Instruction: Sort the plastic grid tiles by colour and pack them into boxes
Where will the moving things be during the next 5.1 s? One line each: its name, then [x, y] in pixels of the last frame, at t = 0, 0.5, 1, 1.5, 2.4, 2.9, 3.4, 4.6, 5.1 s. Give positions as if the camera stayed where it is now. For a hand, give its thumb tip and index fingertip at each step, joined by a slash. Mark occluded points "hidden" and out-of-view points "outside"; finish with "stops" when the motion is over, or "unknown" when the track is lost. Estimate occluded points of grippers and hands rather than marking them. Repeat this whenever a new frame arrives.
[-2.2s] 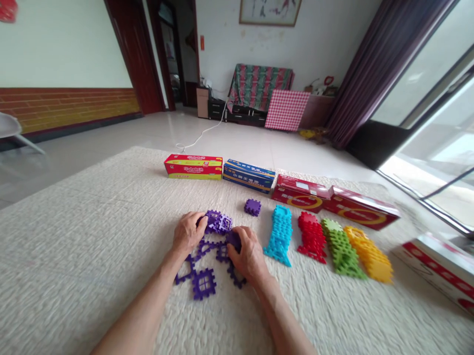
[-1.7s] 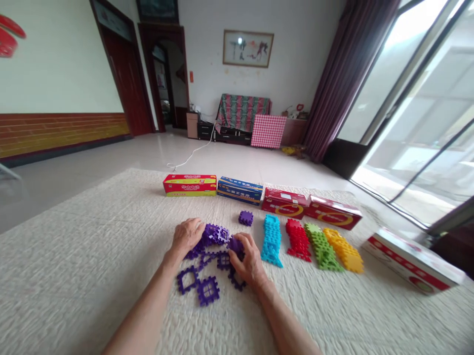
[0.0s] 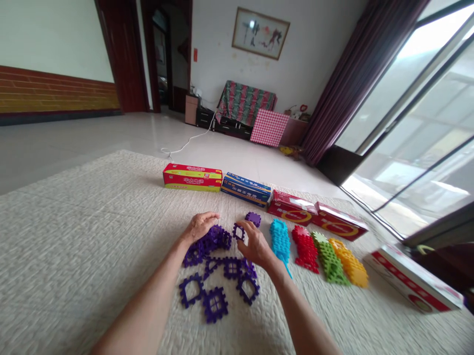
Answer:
purple open frame tile: [239, 233] [255, 215] [253, 217] [253, 217] [253, 217] hidden hidden hidden hidden
purple arch frame tile: hidden hidden [233, 239] [236, 241] [247, 244] [251, 224] [250, 226] [251, 228] hidden
purple window grid tile: hidden hidden hidden hidden hidden hidden hidden [223, 238] [243, 233]
right hand: [243, 241]/[236, 224] [258, 221]/[252, 209] [230, 247]/[225, 230] [235, 244]/[231, 234] [249, 252]/[240, 238] [250, 232]/[250, 215] [249, 233]/[248, 217] [230, 242]/[224, 230] [252, 233]/[247, 231]

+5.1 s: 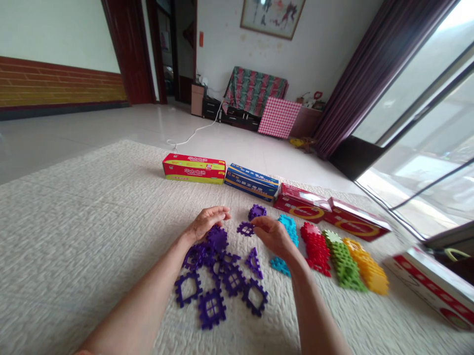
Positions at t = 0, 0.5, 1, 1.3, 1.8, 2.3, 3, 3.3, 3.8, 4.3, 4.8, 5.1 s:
purple window grid tile: [246, 229] [255, 226] [254, 225] [254, 226] [255, 223] [255, 223] hidden hidden hidden hidden hidden hidden
solid purple square tile: [217, 238] [217, 238] [217, 238] [217, 238] [217, 238] [218, 236] [254, 229] [254, 227] [254, 225] [254, 225] hidden hidden
solid purple square tile: hidden hidden hidden hidden hidden hidden [217, 235] [217, 235] [215, 235] [226, 232] [254, 230] [254, 230]
left hand: [226, 214]/[230, 211] [227, 215]/[230, 212] [227, 215]/[230, 211] [227, 215]/[230, 212] [219, 207]/[220, 204] stops
right hand: [256, 230]/[251, 227] [267, 225]/[264, 220] [262, 226]/[263, 223] [262, 227]/[264, 223] [234, 236]/[227, 228] [233, 241]/[223, 236] [262, 229]/[254, 224] [254, 226]/[249, 222] [213, 244]/[217, 230] [231, 227]/[231, 238] [262, 228]/[257, 226] [261, 232]/[255, 229]

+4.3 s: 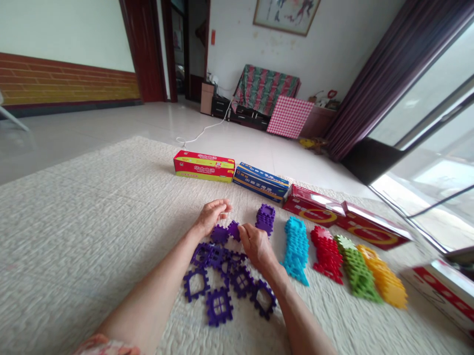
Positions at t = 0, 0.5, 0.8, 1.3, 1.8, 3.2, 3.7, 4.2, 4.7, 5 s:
solid purple square tile: [235, 231] [263, 231] [262, 231] [261, 231] [262, 226] hidden hidden hidden hidden hidden
solid purple square tile: [219, 235] [219, 235] [219, 235] [219, 235] [219, 235] [220, 234] [246, 225] [235, 238] [251, 232] [261, 232]
right hand: [240, 226]/[239, 237] [272, 230]/[266, 227] [270, 233]/[263, 230] [271, 233]/[268, 227] [256, 240]/[252, 241] [230, 233]/[228, 233] [246, 228]/[243, 228] [241, 245]/[234, 233] [251, 240]/[248, 224] [262, 241]/[259, 224]

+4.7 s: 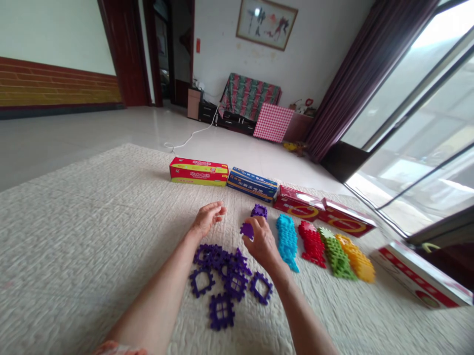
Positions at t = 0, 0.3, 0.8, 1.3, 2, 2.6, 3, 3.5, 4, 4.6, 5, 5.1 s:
purple open frame tile: [261, 287] [261, 287] [261, 287] [260, 287] [257, 234] stops
purple window grid tile: [236, 284] [236, 284] [236, 284] [236, 284] [236, 284] [236, 284] [236, 284] [236, 279] [240, 276] [259, 270] [263, 269] [263, 257]
right hand: [247, 237]/[245, 223] [257, 238]/[254, 222] [253, 247]/[248, 241] [267, 282]/[267, 279] [262, 233]/[260, 230] [252, 249]/[248, 249] [246, 262]/[243, 257] [238, 302]/[237, 286] [255, 284]/[246, 282] [257, 281]/[262, 269] [263, 277]/[263, 264] [263, 267]/[263, 253]

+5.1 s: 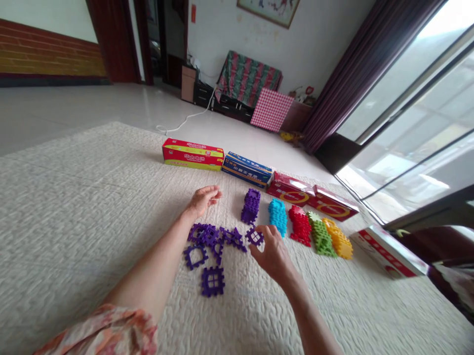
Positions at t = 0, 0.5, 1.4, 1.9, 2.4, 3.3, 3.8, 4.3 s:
purple window grid tile: [255, 237] [249, 218] [249, 218] [249, 218] [249, 218] [249, 218] [249, 218] hidden
purple triangle tile: [236, 235] [236, 235] [232, 241] [237, 250] [238, 247] [247, 248] [243, 250] hidden
left hand: [219, 192]/[219, 189] [219, 192]/[219, 189] [219, 198]/[219, 195] [223, 232]/[229, 227] [220, 231]/[225, 230] [222, 230]/[225, 220] [210, 205]/[217, 206] [210, 203]/[215, 206]
right hand: [254, 244]/[254, 232] [251, 227]/[247, 215] [231, 243]/[227, 233] [231, 251]/[231, 234] [236, 251]/[233, 239] [241, 248]/[238, 245] [239, 248]/[235, 243] [209, 250]/[209, 233]

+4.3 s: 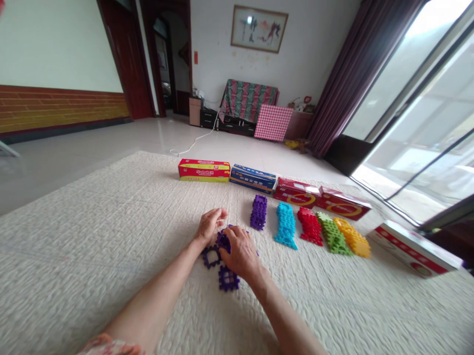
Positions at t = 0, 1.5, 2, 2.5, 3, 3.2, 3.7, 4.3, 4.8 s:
solid purple square tile: [224, 240] [256, 225] hidden hidden hidden hidden hidden hidden hidden
purple window grid tile: hidden [229, 237] [240, 232] [250, 224] [260, 225] [258, 225] [258, 226] hidden hidden
left hand: [221, 208]/[226, 211] [224, 210]/[227, 213] [234, 222]/[237, 220] [235, 224]/[240, 221] [250, 248]/[251, 241] [247, 245]/[245, 241] [244, 237]/[246, 236] [219, 210]/[222, 211] [216, 208]/[220, 208]
right hand: [223, 249]/[222, 234] [233, 247]/[229, 233] [244, 238]/[239, 222] [256, 226]/[255, 219] [267, 224]/[265, 217] [264, 226]/[261, 220] [261, 227]/[257, 221] [250, 231]/[244, 228] [236, 237]/[227, 227]

